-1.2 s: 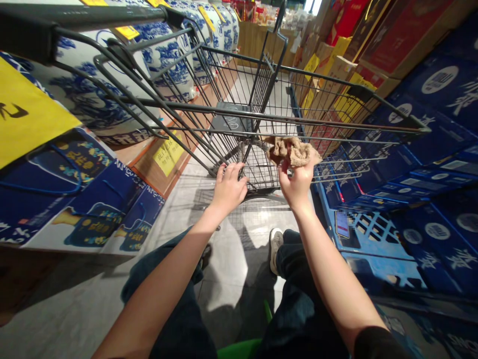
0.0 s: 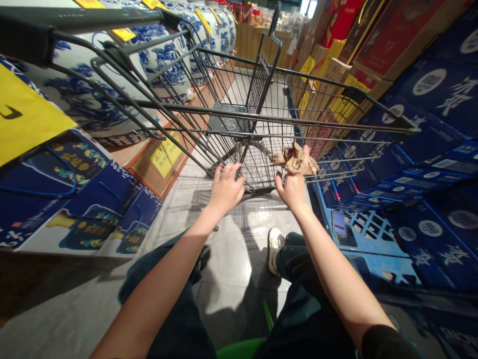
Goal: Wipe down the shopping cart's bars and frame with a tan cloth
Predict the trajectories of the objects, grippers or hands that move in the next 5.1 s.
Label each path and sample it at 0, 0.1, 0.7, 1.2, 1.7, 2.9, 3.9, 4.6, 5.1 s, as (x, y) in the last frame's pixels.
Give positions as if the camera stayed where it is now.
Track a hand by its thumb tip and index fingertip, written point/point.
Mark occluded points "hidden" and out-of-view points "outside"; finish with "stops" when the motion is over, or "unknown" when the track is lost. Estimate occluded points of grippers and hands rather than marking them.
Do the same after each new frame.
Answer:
tan cloth: (296, 160) (302, 153) (309, 149) (298, 157) (296, 156) (295, 155) (289, 157) (280, 163) (280, 163)
left hand: (242, 184)/(245, 182) (242, 185)/(245, 182) (242, 184)/(245, 182) (241, 184)/(243, 182) (241, 184)/(244, 181) (270, 170)/(278, 162) (264, 172)/(267, 167) (256, 175)/(258, 172) (255, 172)/(256, 173)
right hand: (277, 173)/(281, 159) (281, 165)/(284, 150) (293, 156)/(309, 147) (291, 162)/(298, 163) (286, 162)/(297, 154) (289, 159)/(293, 161) (287, 159)/(287, 160) (281, 170)/(279, 170) (281, 169)/(280, 165)

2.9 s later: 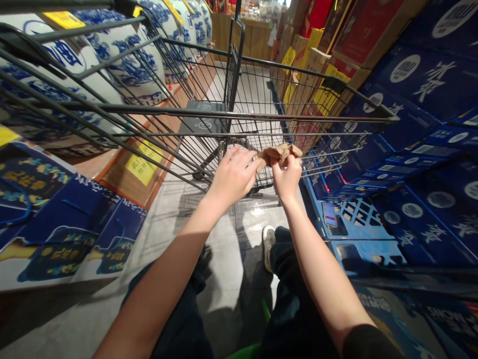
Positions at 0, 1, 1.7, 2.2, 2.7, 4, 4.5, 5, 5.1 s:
tan cloth: (279, 154) (273, 156) (265, 164) (265, 164) (281, 162) (297, 153) (292, 155) (279, 155) (277, 162)
black wire shopping cart: (230, 119) (229, 121) (225, 124) stops
left hand: (254, 172)/(262, 163) (248, 174)/(252, 168) (240, 179)/(242, 174) (239, 175)/(241, 176) (241, 175)/(244, 173) stops
right hand: (274, 159)/(278, 160) (271, 159)/(272, 160) (266, 171)/(265, 170) (266, 170)/(265, 166) (269, 171)/(271, 165) (292, 156)/(291, 153) (288, 159)/(290, 154) (279, 158)/(280, 160) (275, 162)/(277, 164)

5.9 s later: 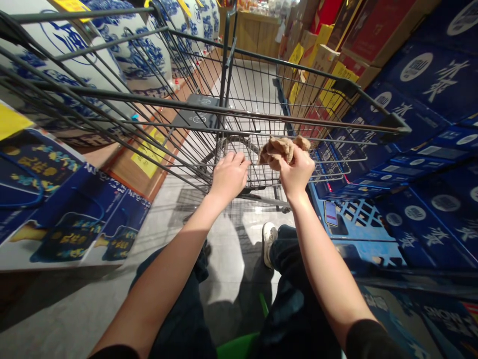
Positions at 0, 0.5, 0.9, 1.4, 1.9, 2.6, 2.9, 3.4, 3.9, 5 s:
tan cloth: (281, 151) (279, 158) (279, 158) (279, 157) (278, 162) (279, 150) (278, 155) (267, 148) (265, 153) (292, 146)
right hand: (281, 153)/(282, 146) (275, 160)/(279, 153) (277, 160)/(279, 154) (277, 160)/(278, 156) (274, 161)/(281, 166) (278, 153)/(280, 152) (277, 158)/(280, 158) (266, 152)/(268, 151) (265, 159)/(264, 154) (290, 148)/(289, 155)

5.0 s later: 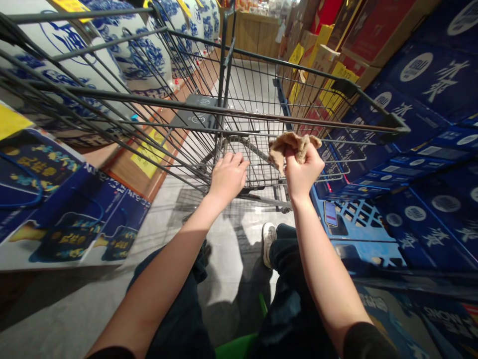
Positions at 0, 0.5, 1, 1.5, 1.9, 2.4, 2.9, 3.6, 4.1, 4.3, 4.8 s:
tan cloth: (291, 147) (301, 152) (298, 154) (300, 156) (341, 153) (338, 151) (321, 156) (299, 163) (296, 163) (293, 156) (291, 161)
right hand: (289, 148)/(289, 155) (295, 156)/(312, 135) (284, 156)/(321, 129) (286, 158)/(300, 136) (330, 149)/(333, 135) (321, 157)/(329, 136) (304, 161)/(303, 152) (289, 164)/(286, 165) (282, 165)/(287, 156) (277, 164)/(281, 153) (275, 167)/(276, 161)

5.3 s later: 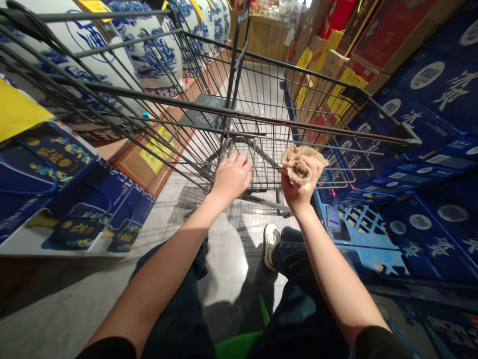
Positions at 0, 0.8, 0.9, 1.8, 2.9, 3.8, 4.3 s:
tan cloth: (300, 165) (276, 166) (285, 164) (363, 157) (320, 154) (320, 161) (315, 165)
right hand: (281, 170)/(285, 162) (265, 175)/(259, 174) (273, 171)/(268, 171) (330, 160)/(339, 154) (306, 164)/(307, 157) (307, 169)/(307, 165) (301, 172)/(301, 172)

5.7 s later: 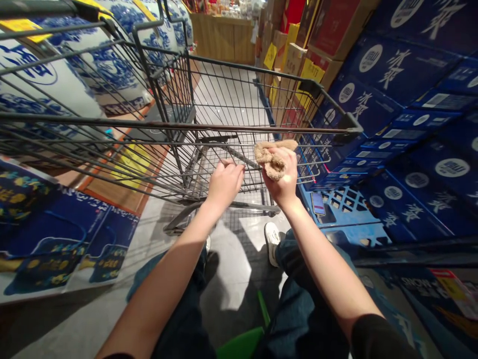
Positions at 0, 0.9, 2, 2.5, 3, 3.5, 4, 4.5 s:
tan cloth: (273, 158) (273, 162) (286, 161) (286, 161) (285, 162) (288, 162) (289, 159) (292, 159)
right hand: (263, 167)/(262, 159) (264, 169)/(260, 165) (276, 169)/(275, 165) (276, 169)/(273, 167) (276, 169)/(274, 171) (277, 168)/(275, 169) (275, 166)/(271, 167) (280, 168)/(274, 171)

